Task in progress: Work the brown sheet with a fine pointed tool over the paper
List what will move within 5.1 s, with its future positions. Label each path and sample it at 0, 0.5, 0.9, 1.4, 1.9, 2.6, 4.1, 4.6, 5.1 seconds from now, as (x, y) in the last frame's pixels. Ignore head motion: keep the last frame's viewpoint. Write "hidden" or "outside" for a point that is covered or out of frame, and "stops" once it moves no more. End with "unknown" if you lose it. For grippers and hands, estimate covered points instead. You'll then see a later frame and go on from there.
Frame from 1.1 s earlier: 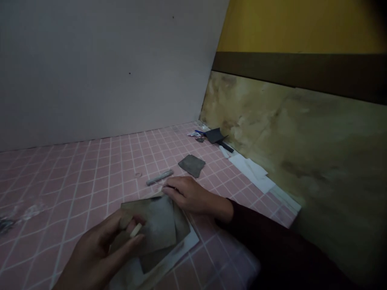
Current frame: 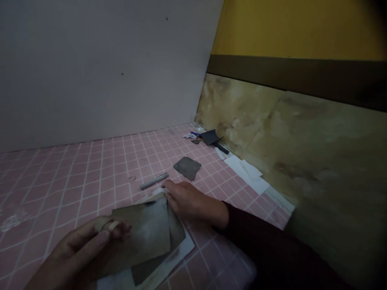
flat black stick: (222, 149) (222, 149) (222, 149) (222, 149) (222, 149) (222, 149) (222, 149) (220, 144) (212, 144)

